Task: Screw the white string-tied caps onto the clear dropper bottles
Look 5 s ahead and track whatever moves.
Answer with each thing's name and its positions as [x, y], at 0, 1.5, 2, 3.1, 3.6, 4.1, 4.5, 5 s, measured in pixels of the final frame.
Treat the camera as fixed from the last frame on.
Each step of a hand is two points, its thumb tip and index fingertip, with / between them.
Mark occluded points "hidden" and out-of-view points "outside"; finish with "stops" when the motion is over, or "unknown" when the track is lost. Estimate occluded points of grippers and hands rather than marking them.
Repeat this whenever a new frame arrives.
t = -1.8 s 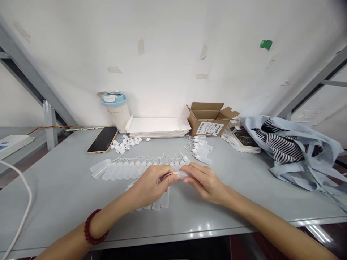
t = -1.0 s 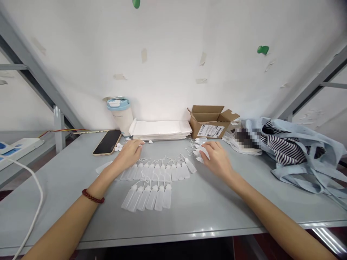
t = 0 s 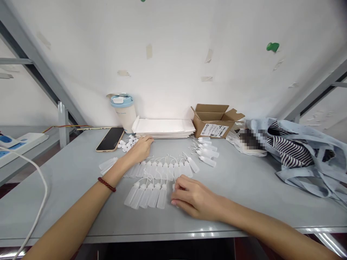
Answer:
clear dropper bottle: [175, 194] [184, 173] [186, 172] [189, 170] [188, 170] [189, 169] stops
white bottle cap: hidden [160, 146] [181, 162] [180, 165] stops
left hand: [149, 144]/[156, 142] [162, 145]/[162, 141] [182, 161]/[179, 155] [180, 163]/[179, 163] [182, 164]/[179, 170] [182, 162]/[181, 170] [185, 171]/[185, 167] [185, 171]/[185, 172]
right hand: [174, 201]/[175, 205] [184, 180]/[192, 184] [185, 177]/[195, 180] [188, 171]/[191, 174] [188, 174]/[188, 170] [189, 173]/[188, 168] [192, 172]/[190, 167] [193, 171]/[190, 167]

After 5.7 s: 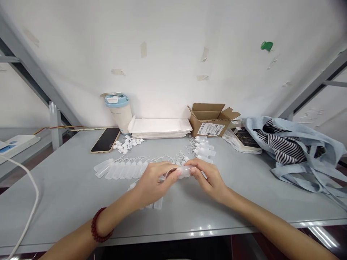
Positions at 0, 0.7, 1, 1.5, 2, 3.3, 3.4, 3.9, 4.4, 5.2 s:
clear dropper bottle: [186, 171] [185, 172] [186, 172] [210, 147] [212, 152] stops
white bottle cap: [179, 170] [179, 172] [180, 172] [203, 143] hidden hidden hidden hidden hidden hidden
clear dropper bottle: [158, 202] [158, 202] [158, 202] [158, 202] [158, 202] [171, 199] [172, 198] [175, 191] [172, 186] [175, 174]
white bottle cap: hidden hidden hidden hidden hidden hidden hidden [151, 150] [161, 165] [172, 163]
left hand: [180, 171]/[179, 182] [179, 174]/[176, 183] [180, 176]/[179, 178] [128, 147]/[129, 148] [125, 152]/[126, 153] [147, 149]/[146, 153] [148, 149]/[147, 153] [153, 151]/[151, 154] [163, 160]/[163, 165] [173, 163]/[173, 163]
right hand: [192, 168]/[185, 170] [190, 167]/[184, 174] [189, 163]/[188, 176] [207, 146]/[208, 145] [186, 171]/[183, 170] [170, 201]/[183, 204] [172, 200]/[184, 204] [175, 195]/[185, 196] [173, 190]/[179, 193] [178, 183]/[180, 185]

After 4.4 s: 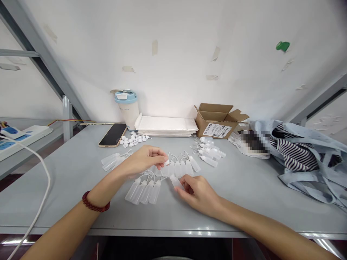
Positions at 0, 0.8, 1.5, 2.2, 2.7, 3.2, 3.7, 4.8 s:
clear dropper bottle: [177, 184] [181, 172] [187, 169] [187, 171] [189, 169] [185, 171] [189, 168] [190, 167]
white bottle cap: [166, 162] [178, 161] [180, 162] [178, 163] [177, 164] [175, 168] [181, 168] [181, 167]
left hand: [169, 158]/[168, 163] [179, 161]/[179, 161] [181, 161]/[181, 160] [180, 161]/[180, 163] [178, 160]/[178, 164] [179, 167]/[179, 172] [183, 171]/[184, 169] [185, 168]/[181, 176]
right hand: [177, 188]/[183, 192] [182, 182]/[184, 184] [185, 177]/[187, 177] [187, 175]/[189, 177] [189, 175]/[186, 170] [189, 176]/[184, 171] [192, 165]/[188, 170] [194, 169]/[190, 165]

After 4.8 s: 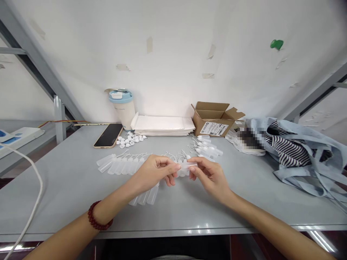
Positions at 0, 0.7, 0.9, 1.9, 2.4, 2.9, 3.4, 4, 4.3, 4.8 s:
clear dropper bottle: [187, 167] [187, 165] [186, 168] [187, 171] [188, 165] [190, 166] [188, 167] [207, 143] [214, 135] [217, 141]
white bottle cap: [178, 166] [178, 165] [178, 169] [180, 172] [181, 164] [180, 166] [180, 166] [197, 141] [208, 132] hidden
left hand: [182, 168]/[179, 175] [181, 160]/[178, 177] [182, 167]/[178, 181] [182, 177]/[178, 179] [171, 160]/[172, 158] [181, 164]/[177, 179] [182, 165]/[175, 180] [164, 147]/[161, 156] [130, 140]/[132, 140] [126, 144]/[128, 142]
right hand: [191, 168]/[188, 164] [192, 164]/[188, 162] [192, 167]/[187, 166] [189, 162]/[198, 177] [194, 163]/[189, 161] [194, 169]/[190, 164] [194, 170]/[188, 164] [209, 146]/[207, 143] [215, 138]/[216, 135] [201, 150]/[200, 152]

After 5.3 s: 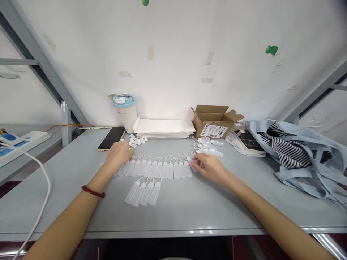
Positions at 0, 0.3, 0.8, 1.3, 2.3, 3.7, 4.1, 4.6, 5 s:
clear dropper bottle with white cap: [193, 165] [193, 165] [196, 162] [190, 167] [211, 146] [215, 153] stops
white bottle cap: hidden hidden [152, 148] [172, 156] [163, 149] [177, 165] [178, 167] stops
left hand: [130, 150]/[130, 153] [133, 147]/[132, 151] [155, 144]/[153, 148] [174, 154]/[175, 158] [163, 145]/[164, 151] [180, 161]/[178, 167] [180, 168]/[179, 169] [182, 164]/[179, 180] [182, 171]/[183, 173]
right hand: [193, 163]/[194, 163] [192, 163]/[195, 166] [198, 166]/[203, 169] [190, 166]/[188, 175] [206, 144]/[206, 143] [185, 175]/[186, 176] [188, 170]/[184, 169] [190, 169]/[185, 166] [190, 166]/[184, 170]

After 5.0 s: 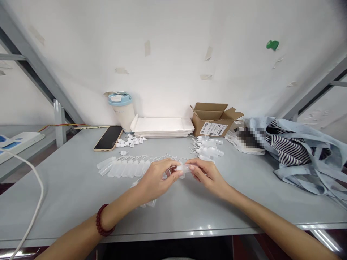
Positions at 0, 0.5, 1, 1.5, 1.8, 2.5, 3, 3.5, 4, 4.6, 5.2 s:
white bottle cap: [179, 168] [180, 172] [180, 172] [182, 175] [183, 164] [204, 145] hidden hidden hidden hidden hidden
clear dropper bottle: [185, 169] [188, 171] [187, 171] [188, 173] [189, 164] [210, 148] [220, 155] stops
clear dropper bottle: [182, 171] [182, 171] [182, 171] [182, 171] [182, 171] [182, 171] [182, 171] [185, 170] [189, 160] [183, 168] [182, 172]
white bottle cap: [123, 153] [123, 153] [123, 153] [123, 153] [123, 153] [123, 153] [129, 146] [152, 150] [168, 161] [171, 159] [173, 167]
left hand: [182, 171]/[183, 173] [184, 173]/[179, 187] [182, 176]/[179, 181] [183, 181]/[177, 180] [171, 162]/[170, 159] [121, 152]/[127, 150] [128, 147]/[131, 146] [155, 151]/[154, 148] [171, 162]/[172, 159] [173, 160]/[176, 158] [174, 168]/[178, 168]
right hand: [190, 165]/[184, 170] [192, 175]/[185, 168] [192, 166]/[186, 174] [189, 165]/[188, 176] [194, 156]/[191, 165] [208, 146]/[206, 145] [182, 170]/[184, 173] [185, 172]/[191, 175] [188, 162]/[190, 162] [187, 169]/[181, 174] [185, 165]/[183, 180]

